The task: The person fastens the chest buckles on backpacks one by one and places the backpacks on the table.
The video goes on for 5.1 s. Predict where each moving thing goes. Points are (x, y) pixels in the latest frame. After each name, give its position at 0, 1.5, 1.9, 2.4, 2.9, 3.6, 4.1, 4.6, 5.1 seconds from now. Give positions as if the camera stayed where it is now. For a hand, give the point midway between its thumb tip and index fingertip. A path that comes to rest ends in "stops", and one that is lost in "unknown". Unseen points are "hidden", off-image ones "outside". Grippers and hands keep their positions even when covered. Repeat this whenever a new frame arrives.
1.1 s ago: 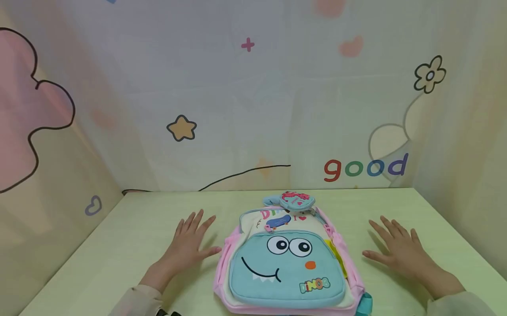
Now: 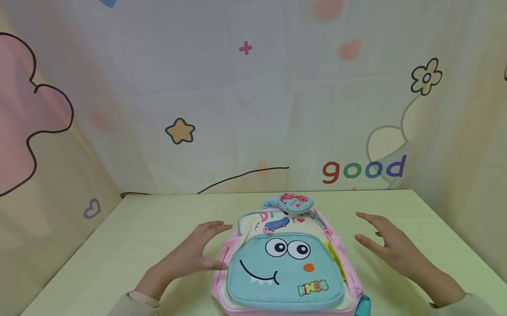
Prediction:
pink and teal dinosaur backpack: (287, 262) (284, 262) (284, 260) (285, 256) (281, 250) (274, 243) (271, 239) (265, 235) (265, 234)
left hand: (235, 240) (235, 272) (238, 269) (238, 261) (238, 235) (243, 210) (251, 193) (267, 190) (272, 191)
right hand: (351, 220) (323, 263) (320, 269) (323, 266) (325, 261) (318, 258) (306, 261) (292, 263) (289, 263)

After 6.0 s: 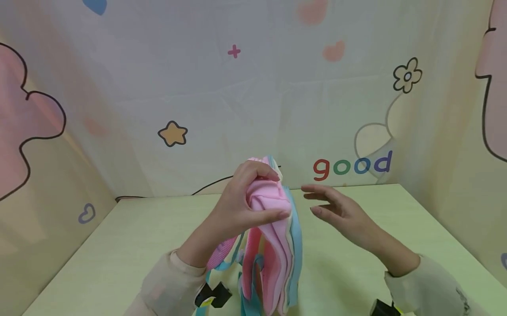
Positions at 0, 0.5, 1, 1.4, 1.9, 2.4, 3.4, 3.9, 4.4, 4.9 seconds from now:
pink and teal dinosaur backpack: (272, 235) (275, 234) (274, 234) (278, 232) (279, 232) (281, 231) (289, 233) (299, 234) (306, 235) (314, 236)
left hand: (283, 194) (284, 188) (275, 186) (266, 189) (259, 204) (253, 219) (263, 242) (277, 257) (284, 263) (288, 271)
right hand: (305, 196) (283, 182) (282, 187) (286, 188) (292, 188) (295, 188) (309, 190) (319, 194) (330, 201) (346, 208)

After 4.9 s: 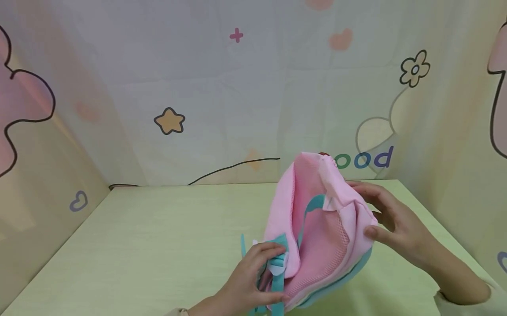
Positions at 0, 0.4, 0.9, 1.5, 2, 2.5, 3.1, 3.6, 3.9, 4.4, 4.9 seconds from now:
pink and teal dinosaur backpack: (315, 231) (320, 233) (318, 237) (309, 241) (297, 249) (293, 251) stops
left hand: (287, 264) (289, 269) (290, 271) (284, 274) (280, 277) (278, 279) (280, 279) (282, 276) (280, 269) (272, 250) (261, 241)
right hand: (349, 203) (359, 210) (367, 223) (366, 236) (357, 250) (351, 258) (351, 255) (347, 243) (339, 236) (329, 226) (313, 222)

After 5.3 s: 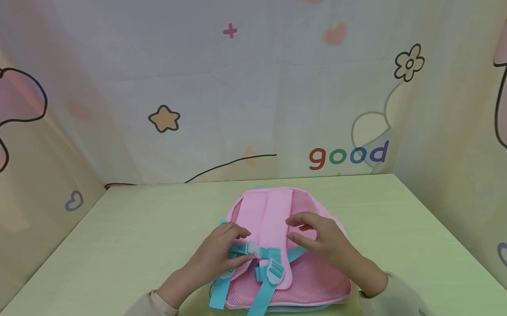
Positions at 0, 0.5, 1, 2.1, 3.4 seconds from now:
right hand: (287, 224) (263, 242) (260, 248) stops

